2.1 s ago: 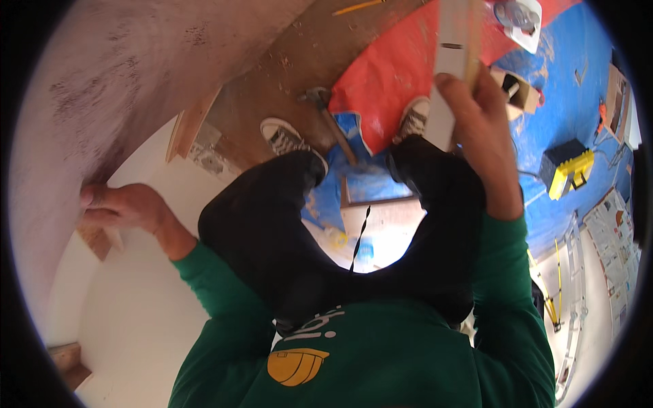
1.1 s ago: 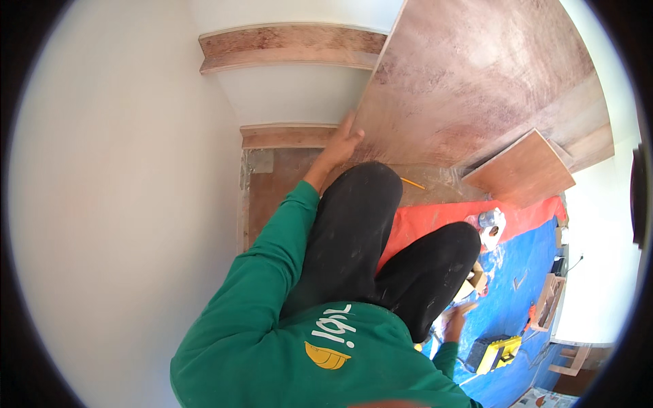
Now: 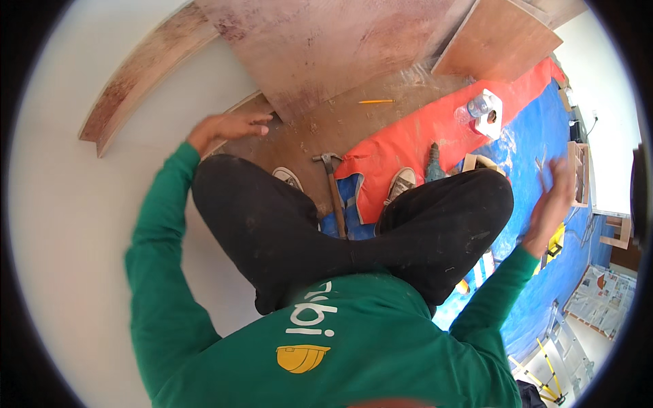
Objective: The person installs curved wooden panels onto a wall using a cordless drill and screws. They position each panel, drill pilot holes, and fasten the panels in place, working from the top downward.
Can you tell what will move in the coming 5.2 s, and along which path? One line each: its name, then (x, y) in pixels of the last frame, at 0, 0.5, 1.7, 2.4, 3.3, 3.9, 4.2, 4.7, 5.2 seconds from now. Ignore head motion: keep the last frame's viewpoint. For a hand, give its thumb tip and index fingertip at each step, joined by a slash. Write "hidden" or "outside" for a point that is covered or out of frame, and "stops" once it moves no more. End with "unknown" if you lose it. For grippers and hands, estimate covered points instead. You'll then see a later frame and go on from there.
left hand: (266, 137)/(268, 120) (298, 151)/(283, 149) (351, 116)/(336, 100) (356, 138)/(345, 117) (444, 166)/(448, 164) (390, 89)/(392, 88) (391, 113)/(394, 113) (390, 124)/(392, 122) (400, 150)/(402, 140)
right hand: (556, 170)/(557, 159) (422, 58)/(427, 36) (454, 57)/(460, 39) (458, 58)/(466, 38) (468, 65)/(474, 46) (476, 70)/(484, 52) (473, 68)/(479, 50) (466, 72)/(475, 53) (450, 69)/(460, 52)

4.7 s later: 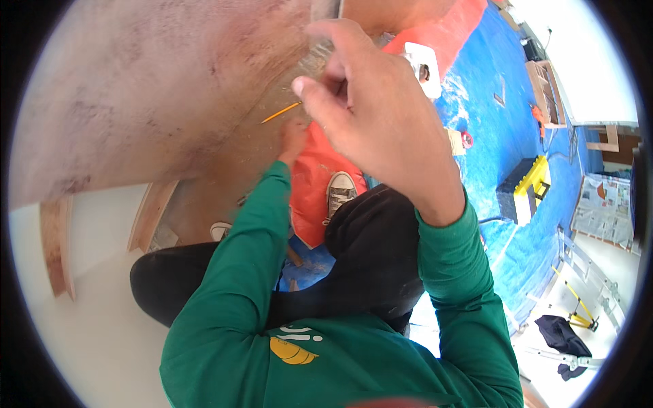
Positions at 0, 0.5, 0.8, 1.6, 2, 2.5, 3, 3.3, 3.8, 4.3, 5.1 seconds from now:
left hand: (308, 126)/(310, 122) (324, 156)/(324, 143) (158, 132)/(159, 134) unknown
right hand: (308, 83)/(319, 36) (291, 84)/(305, 43) (284, 92)/(289, 58) (243, 403)/(214, 392) (267, 78)/(270, 50) (285, 113)/(292, 89) (269, 127)/(278, 114) (267, 126)/(281, 112) (322, 67)/(320, 45) (325, 68)/(327, 55) (355, 68)/(352, 52)

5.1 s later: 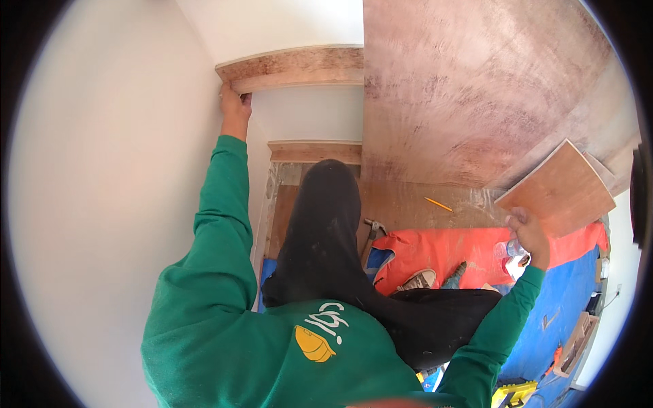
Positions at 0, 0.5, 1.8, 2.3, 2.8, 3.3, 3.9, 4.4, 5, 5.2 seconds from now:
small black screw: hidden hidden hidden hidden hidden hidden (497, 200) (367, 218) hidden hidden
left hand: (227, 80)/(234, 80) (331, 154)/(334, 139) (378, 272)/(392, 271) (396, 271)/(408, 268) (408, 247)/(420, 239) (467, 200)/(466, 190) (490, 211)/(489, 216) (365, 223)/(369, 215) (373, 223)/(374, 219) (382, 223)/(383, 217)
right hand: (509, 219)/(512, 211) (500, 211)/(504, 203) (516, 303)/(514, 301) (449, 349)/(452, 348) (486, 295)/(487, 294) (506, 290)/(505, 293) (497, 264)/(514, 254) (510, 326)/(519, 319) (394, 389)/(407, 388) (403, 380)/(412, 377)

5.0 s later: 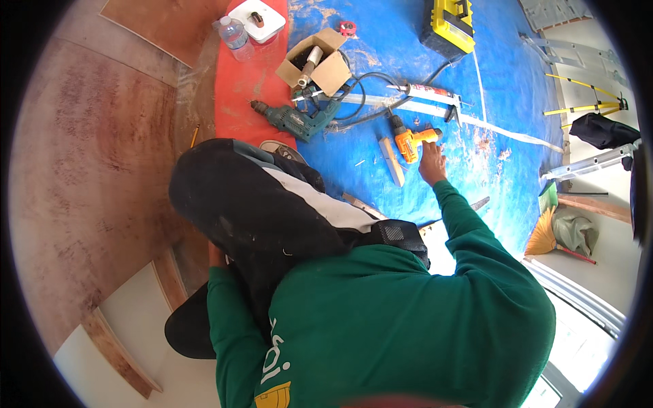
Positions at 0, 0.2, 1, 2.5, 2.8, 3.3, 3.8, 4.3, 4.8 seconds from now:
yellow-orange cordless drill: (408, 142) (407, 141) (369, 56) (138, 253) (134, 245) (134, 237) (124, 230) (116, 226) (116, 237)
small black screw: hidden hidden (99, 226) (96, 277) (94, 274) hidden hidden hidden hidden
left hand: (224, 218)/(223, 215) (221, 212)/(217, 208) (102, 230)/(104, 216) (99, 285)/(96, 275) (96, 281)/(93, 271) (91, 271)/(89, 264) (84, 262)/(85, 254) stops
right hand: (424, 157)/(423, 142) (414, 142)/(411, 131) (347, 79)/(347, 65) (152, 281)/(141, 272) (154, 279)/(143, 269) (155, 272)/(140, 264) (146, 273)/(134, 261) (144, 264)/(130, 253) (143, 274)/(127, 266)

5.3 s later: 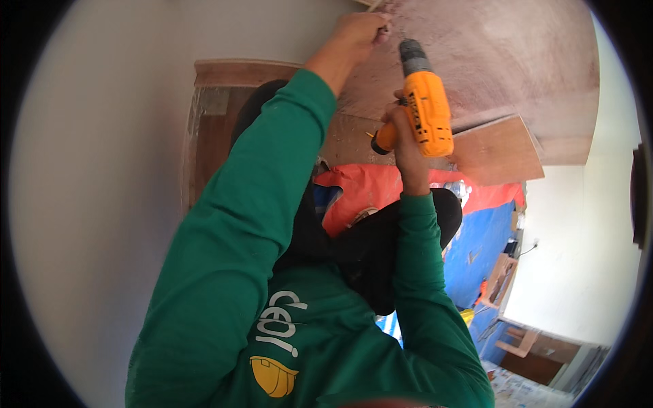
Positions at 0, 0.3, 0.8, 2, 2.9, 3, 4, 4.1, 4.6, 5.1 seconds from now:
yellow-orange cordless drill: (428, 108) (408, 105) (411, 103) (401, 107) (386, 107) (386, 107) (382, 104) (381, 104) (379, 105) (384, 110)
small black screw: hidden (381, 26) (378, 19) (375, 23) (368, 27) (368, 27) (368, 24) (368, 24) (387, 18) (387, 19)
left hand: (385, 16)/(391, 18) (379, 17)/(385, 18) (376, 17)/(380, 19) (374, 16)/(377, 18) (369, 16)/(379, 19) (369, 16)/(378, 19) (369, 13)/(377, 17) (369, 13)/(377, 16) (381, 23)/(386, 40) (404, 64)/(397, 74)
right hand: (393, 109)/(398, 97) (381, 108)/(386, 100) (379, 104)/(384, 97) (376, 111)/(388, 96) (366, 111)/(380, 91) (366, 110)/(380, 92) (364, 107)/(379, 87) (363, 107)/(378, 86) (362, 108)/(380, 85) (360, 107)/(374, 88)

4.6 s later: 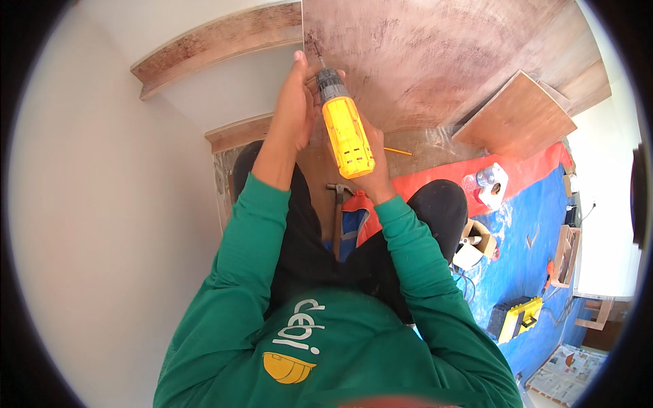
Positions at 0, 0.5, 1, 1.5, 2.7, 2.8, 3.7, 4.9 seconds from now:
left hand: (313, 57)/(333, 66) (347, 85)/(352, 95) (347, 86)/(352, 96) (345, 84)/(350, 93) (343, 80)/(347, 89) (342, 79)/(347, 88) (342, 76)/(349, 87) (341, 73)/(351, 88)
right hand: (331, 141)/(340, 113) (330, 140)/(338, 117) (329, 140)/(335, 117) (329, 139)/(336, 119) (332, 134)/(337, 119) (332, 133)/(336, 118) (330, 129)/(337, 113) (334, 126)/(341, 114)

